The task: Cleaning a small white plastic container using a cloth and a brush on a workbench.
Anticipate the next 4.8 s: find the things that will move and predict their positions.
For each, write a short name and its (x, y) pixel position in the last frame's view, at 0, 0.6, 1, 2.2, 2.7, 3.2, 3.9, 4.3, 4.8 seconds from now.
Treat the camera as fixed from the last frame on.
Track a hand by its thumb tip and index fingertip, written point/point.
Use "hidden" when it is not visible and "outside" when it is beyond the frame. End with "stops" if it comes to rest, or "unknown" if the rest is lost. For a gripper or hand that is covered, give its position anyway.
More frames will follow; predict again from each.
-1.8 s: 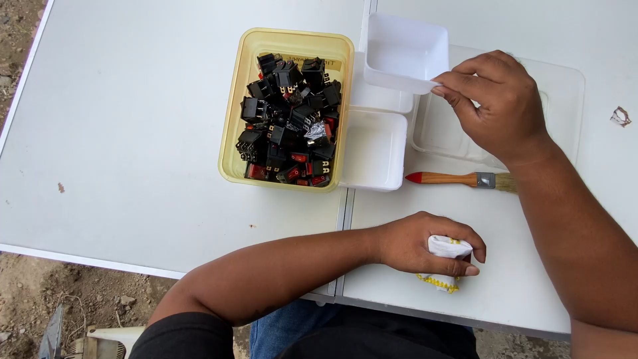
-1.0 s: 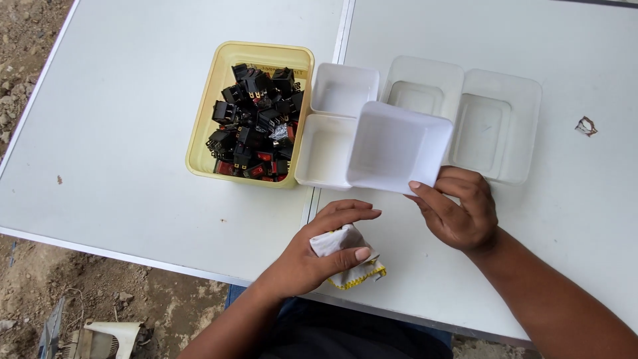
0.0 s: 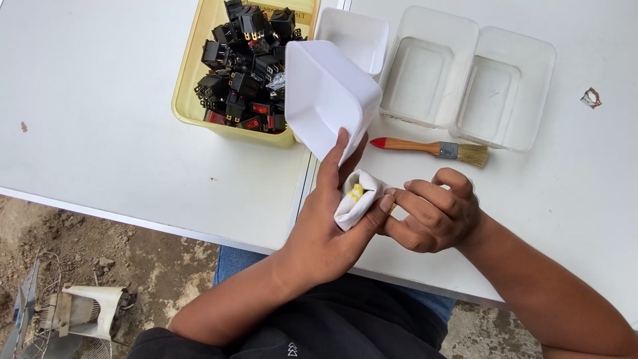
small white plastic container: (329, 100) (417, 115) (426, 81) (395, 106) (412, 120) (412, 117) (407, 113) stops
white cloth with yellow trim: (361, 198) (414, 213) (485, 147) (462, 157) (449, 157) (427, 167) (423, 164) (450, 138) (452, 136)
left hand: (385, 204)/(345, 129) (433, 258)/(410, 151) (392, 126)/(391, 142) (369, 134)/(367, 153) (385, 142)/(409, 133) (379, 134)/(401, 120) (380, 130)/(402, 121) (379, 129)/(400, 121) (382, 129)/(405, 118)
right hand: (379, 207)/(393, 216) (413, 213)/(409, 216) (454, 140)/(499, 129) (457, 156)/(459, 156) (429, 168)/(424, 157) (411, 166)/(406, 170) (410, 163)/(402, 164) (459, 143)/(434, 127) (448, 138)/(432, 125)

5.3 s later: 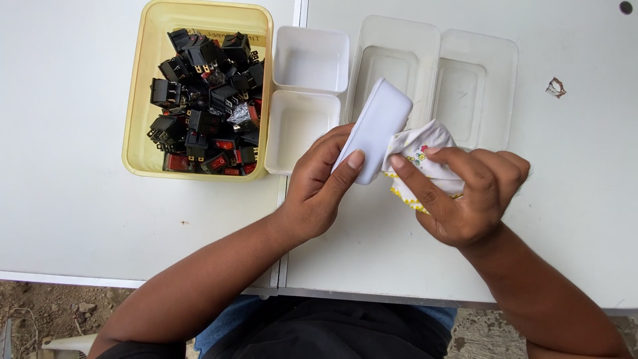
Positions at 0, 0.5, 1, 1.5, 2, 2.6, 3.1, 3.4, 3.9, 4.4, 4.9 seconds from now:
small white plastic container: (374, 131) (377, 134) (376, 133) (372, 127) (374, 126) (371, 125) (376, 125) (377, 126) (380, 128) (382, 130) (391, 138)
white cloth with yellow trim: (424, 165) (428, 166) (422, 166) (413, 174) (419, 173) (414, 173) (478, 139) (447, 164) (457, 188) (462, 188) (432, 176)
left hand: (354, 157)/(372, 138) (358, 161)/(375, 145) (359, 157)/(375, 142) (351, 151)/(368, 132) (356, 157)/(371, 139) (355, 154)/(369, 134) (355, 154)/(370, 138) (357, 155)/(370, 140) (359, 159)/(374, 143) (361, 160)/(375, 145) (373, 170)/(387, 153)
right hand: (413, 171)/(396, 157) (419, 177)/(397, 158) (401, 167)/(389, 163) (407, 185)/(380, 172) (436, 179)/(392, 162) (431, 184)/(385, 165) (490, 144)/(495, 109) (462, 164)/(464, 146) (481, 188)/(483, 137) (483, 181)/(477, 140) (424, 183)/(414, 177)

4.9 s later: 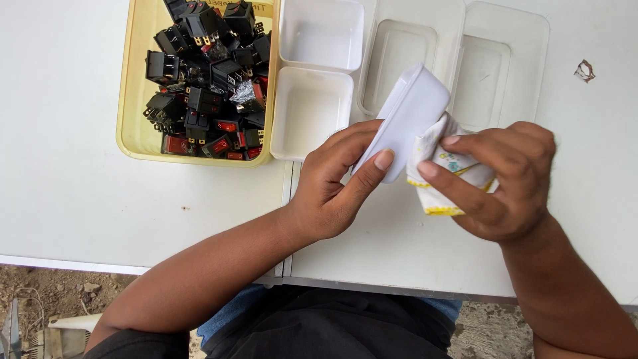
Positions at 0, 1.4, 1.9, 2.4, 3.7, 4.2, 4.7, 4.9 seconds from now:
small white plastic container: (405, 122) (411, 125) (416, 134) (414, 131) (413, 150) (427, 137) (451, 168) (443, 178)
white cloth with yellow trim: (447, 165) (519, 129) (437, 194) (471, 142) (463, 139) (480, 120) (493, 112) (464, 126)
left hand: (384, 157)/(400, 138) (385, 162)/(400, 146) (377, 159)/(401, 145) (383, 157)/(406, 150) (412, 209)/(421, 157) (413, 209)/(419, 166) (421, 206)/(457, 203) (423, 208)/(451, 188)
right hand: (437, 172)/(427, 165) (529, 129)/(548, 125) (390, 222)/(380, 217) (455, 171)/(435, 150) (442, 160)/(436, 145) (492, 126)/(478, 102) (618, 196)/(508, 94) (469, 157)/(459, 110)

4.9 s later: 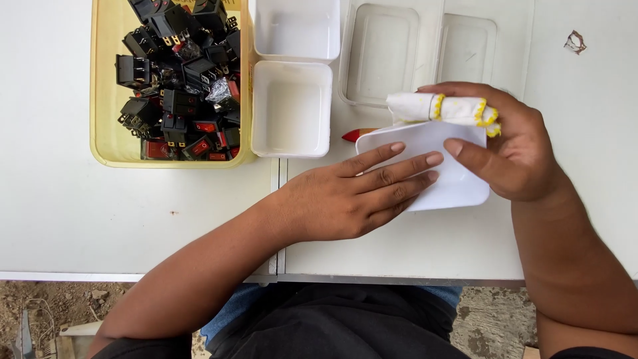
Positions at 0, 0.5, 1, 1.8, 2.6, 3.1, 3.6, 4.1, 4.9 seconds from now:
small white plastic container: (425, 166) (407, 156) (376, 142) (401, 156) (379, 168) (375, 164) (372, 156) (375, 162) (393, 185)
white cloth with yellow trim: (444, 111) (437, 97) (480, 148) (451, 165) (441, 153) (427, 202) (441, 161) (426, 184) (449, 177)
left hand: (406, 198)/(432, 175) (401, 227)/(372, 98) (383, 212)/(352, 84) (401, 202)/(386, 101) (389, 204)/(401, 119) (382, 207)/(394, 111) (384, 202)/(385, 102) (383, 208)/(380, 93) (406, 232)/(400, 110)
right hand: (451, 142)/(438, 94) (428, 136)/(422, 103) (477, 158)/(500, 122) (420, 128)/(425, 124) (435, 153)/(439, 139) (427, 206)/(423, 206) (438, 181)/(445, 167) (420, 219)/(420, 212) (440, 213)/(444, 201)

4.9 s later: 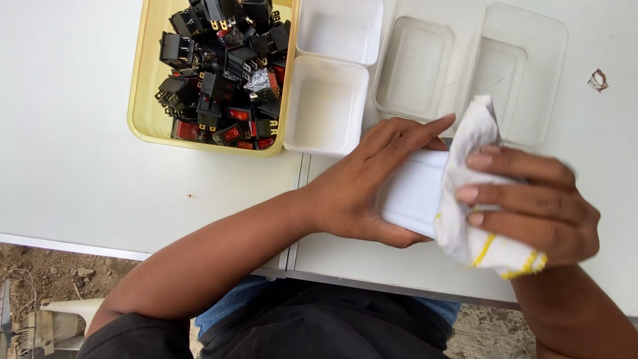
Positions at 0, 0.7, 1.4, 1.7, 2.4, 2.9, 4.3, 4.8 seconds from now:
small white plastic container: (424, 192) (460, 187) (429, 200) (425, 214) (423, 198) (413, 183) (438, 163) (450, 181)
white cloth with yellow trim: (480, 191) (530, 144) (475, 194) (471, 193) (474, 186) (446, 209) (483, 181) (492, 213)
left hand: (428, 240)/(444, 120) (437, 242)/(444, 126) (424, 265)/(449, 142) (414, 272)/(446, 155) (412, 257)/(439, 134) (405, 243)/(435, 138) (433, 231)/(426, 111) (438, 252)/(449, 126)
right hand: (469, 225)/(473, 214) (515, 157)/(518, 136) (472, 201)/(476, 201) (480, 213)/(467, 202) (493, 170)/(468, 159) (443, 221)/(437, 220) (440, 185)/(453, 167) (466, 235)/(466, 215)

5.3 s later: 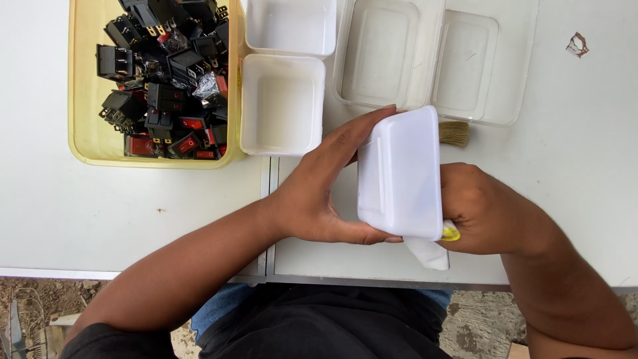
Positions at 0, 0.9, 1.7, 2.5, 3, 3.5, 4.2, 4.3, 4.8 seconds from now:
small white plastic container: (401, 175) (412, 176) (415, 180) (416, 181) (416, 186) (413, 174) (409, 168) (408, 172) (407, 188)
white cloth with yellow trim: (435, 247) (464, 207) (480, 226) hidden hidden (469, 225) (467, 206) (461, 226) (461, 208)
left hand: (391, 242)/(391, 113) (407, 233)/(398, 118) (411, 247)/(399, 123) (413, 255)/(403, 124) (411, 262)/(403, 129) (407, 247)/(394, 116) (406, 239)/(395, 111) (407, 242)/(401, 117) (407, 249)/(412, 134)
right hand: (432, 224)/(441, 182) (421, 175)/(433, 146) (429, 167)/(442, 149) (398, 162)/(412, 152) (414, 153)/(431, 150) (450, 166)/(470, 169) (448, 151)/(473, 159) (448, 158)/(472, 169) (421, 211)/(456, 204)

